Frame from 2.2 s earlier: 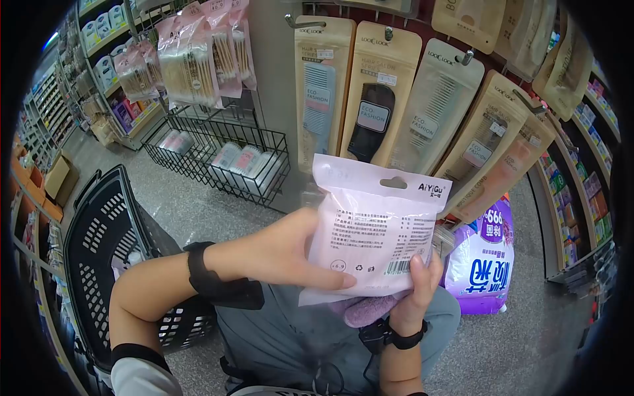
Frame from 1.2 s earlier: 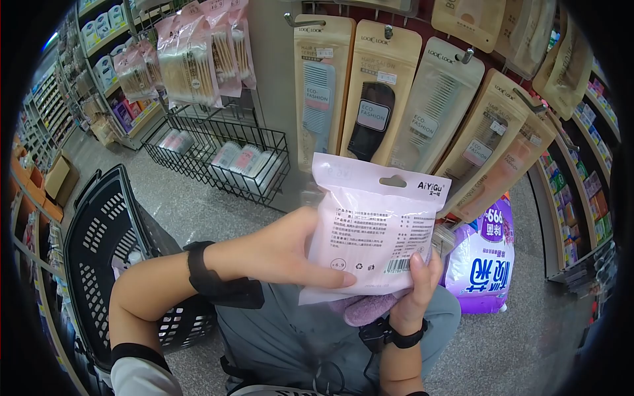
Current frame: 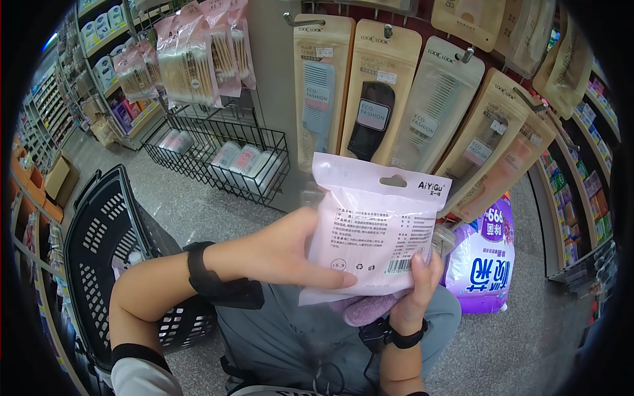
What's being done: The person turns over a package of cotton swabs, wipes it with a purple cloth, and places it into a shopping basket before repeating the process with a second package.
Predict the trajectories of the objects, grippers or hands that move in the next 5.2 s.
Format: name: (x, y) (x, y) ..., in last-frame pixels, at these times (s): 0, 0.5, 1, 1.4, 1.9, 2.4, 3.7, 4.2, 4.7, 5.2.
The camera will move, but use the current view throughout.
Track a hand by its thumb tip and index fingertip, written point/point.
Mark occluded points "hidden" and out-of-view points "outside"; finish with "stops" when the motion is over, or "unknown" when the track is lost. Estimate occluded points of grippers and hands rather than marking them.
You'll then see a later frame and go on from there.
pink package of cotton swabs: (372, 229) (373, 229) (373, 229) (373, 230) (374, 228) (342, 178) (373, 261) (347, 178) (338, 179) (344, 189)
purple cloth: (371, 308) (371, 308) (371, 308) (371, 308) (371, 307) (402, 265) (345, 321) (383, 269) (380, 270) (360, 272)

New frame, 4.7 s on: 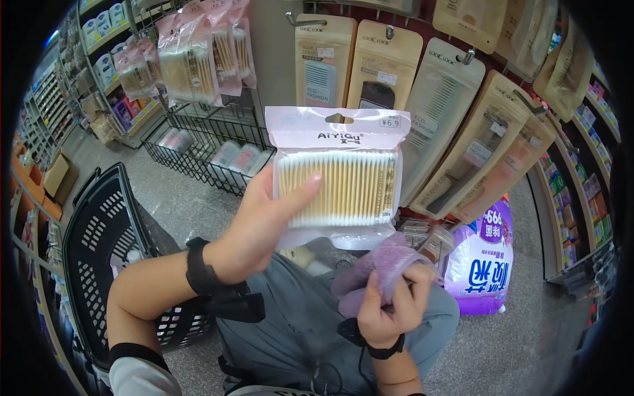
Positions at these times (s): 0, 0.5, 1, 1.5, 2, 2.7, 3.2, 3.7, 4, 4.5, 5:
pink package of cotton swabs: (338, 178) (343, 189) (348, 194) (352, 200) (346, 199) (345, 197) (345, 196) (342, 193) stops
purple cloth: (378, 270) (358, 272) (344, 272) (341, 274) (352, 276) (361, 279) (361, 284) (384, 274) (402, 270) (390, 270) (383, 258)
left hand: (318, 175)/(321, 161) (330, 192)/(331, 171) (335, 203)/(337, 174) (343, 210)/(340, 177) (336, 200)/(336, 176) (332, 196)/(338, 178) (332, 197)/(336, 176) (327, 191)/(332, 170) (326, 189)/(330, 167) (325, 189)/(327, 165) (328, 193)/(329, 170)
right hand: (380, 278)/(385, 268) (352, 284)/(357, 268) (336, 284)/(337, 270) (341, 284)/(346, 267) (367, 276)/(374, 256) (379, 273)/(385, 251) (382, 275)/(387, 257) (414, 260)/(419, 243) (442, 255)/(444, 243) (401, 266)/(406, 254) (381, 268)/(382, 253)

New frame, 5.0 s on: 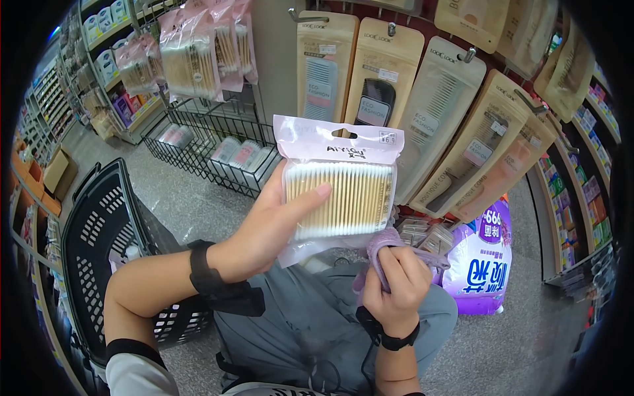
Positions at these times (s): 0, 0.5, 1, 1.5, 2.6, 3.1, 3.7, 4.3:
pink package of cotton swabs: (338, 189) (349, 195) (349, 197) (351, 194) (331, 179) (348, 187) (358, 192) (350, 183)
purple cloth: (382, 255) (385, 259) (385, 260) (380, 277) (381, 283) (381, 283) stops
left hand: (328, 188)/(329, 166) (336, 199)/(343, 183) (337, 203)/(343, 185) (334, 199)/(343, 182) (309, 171)/(322, 160) (326, 189)/(335, 169) (340, 201)/(347, 172) (330, 191)/(333, 167)
right hand: (380, 266)/(381, 250) (383, 268)/(385, 253) (381, 275)/(383, 258) (394, 284)/(400, 269) (416, 265)/(408, 252) (414, 262)/(409, 243) (418, 259)/(414, 245) (413, 263)/(408, 248)

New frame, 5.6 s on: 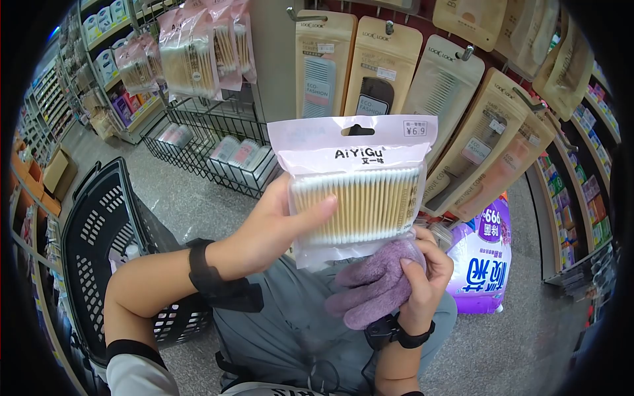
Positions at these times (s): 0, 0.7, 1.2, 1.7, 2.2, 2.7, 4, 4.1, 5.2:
pink package of cotton swabs: (355, 192) (350, 184) (364, 201) (360, 201) (348, 191) (360, 200) (378, 207) (376, 213) (380, 220)
purple cloth: (377, 283) (378, 283) (377, 292) (371, 288) (375, 288) (373, 291) (383, 300) stops
left hand: (333, 200)/(338, 174) (328, 192)/(333, 167) (335, 225)/(338, 180) (339, 214)/(344, 179) (327, 192)/(335, 172) (337, 206)/(346, 182) (347, 265)/(334, 148) (342, 269)/(352, 165) (333, 271)/(357, 192)
right hand: (405, 262)/(402, 246) (404, 263)/(401, 248) (405, 272)/(400, 258) (401, 267)/(397, 256) (407, 268)/(400, 254) (403, 272)/(399, 260) (428, 278)/(419, 274) (430, 280)/(421, 277) (433, 281)/(425, 279)

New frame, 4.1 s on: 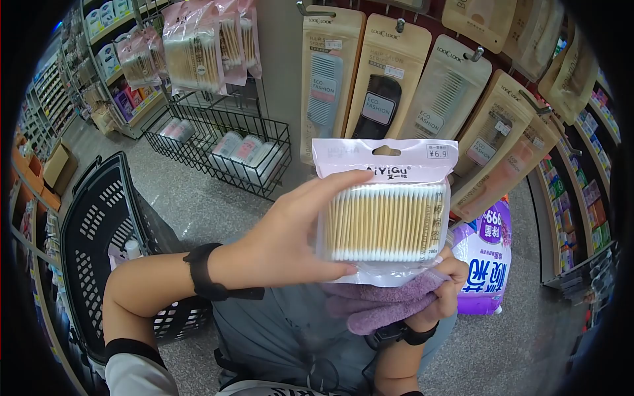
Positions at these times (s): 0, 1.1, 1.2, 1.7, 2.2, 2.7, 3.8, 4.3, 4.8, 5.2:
pink package of cotton swabs: (382, 212) (386, 218) (389, 214) (367, 253) (363, 256) (366, 254) stops
purple cloth: (388, 302) (389, 303) (389, 303) (358, 316) (363, 324) stops
left hand: (347, 268)/(359, 162) (338, 270)/(365, 190) (339, 268)/(367, 190) (347, 281)/(369, 206) (349, 296)/(363, 226) stops
right hand: (434, 280)/(425, 277) (437, 281)/(428, 278) (436, 281)/(427, 281) (391, 300)/(389, 297) (400, 324)/(396, 315) (412, 329)/(401, 311) (409, 332)/(400, 312) (411, 326)/(400, 310) (414, 326)/(402, 311) (413, 320)/(402, 312)

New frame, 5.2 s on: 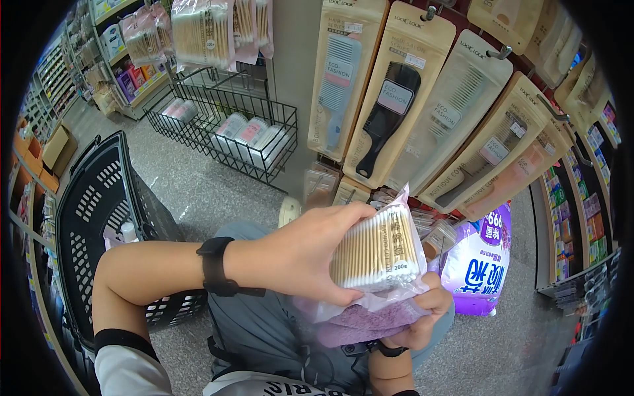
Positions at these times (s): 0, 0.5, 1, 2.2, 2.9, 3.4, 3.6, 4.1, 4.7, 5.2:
pink package of cotton swabs: (378, 252) (377, 250) (377, 251) (369, 266) stops
left hand: (357, 291)/(378, 219) (361, 292)/(375, 222) (363, 292)/(374, 225) (358, 281)/(369, 237) (358, 284)/(366, 237) (361, 282)/(364, 244) (353, 281)/(370, 236) (358, 279)/(361, 243) (353, 285)/(373, 236) (353, 286)/(375, 235)
right hand: (423, 319)/(410, 310) (421, 312)/(406, 307) (428, 314)/(407, 302) (412, 290)/(404, 285) (417, 291)/(406, 286) (412, 293)/(403, 288) stops

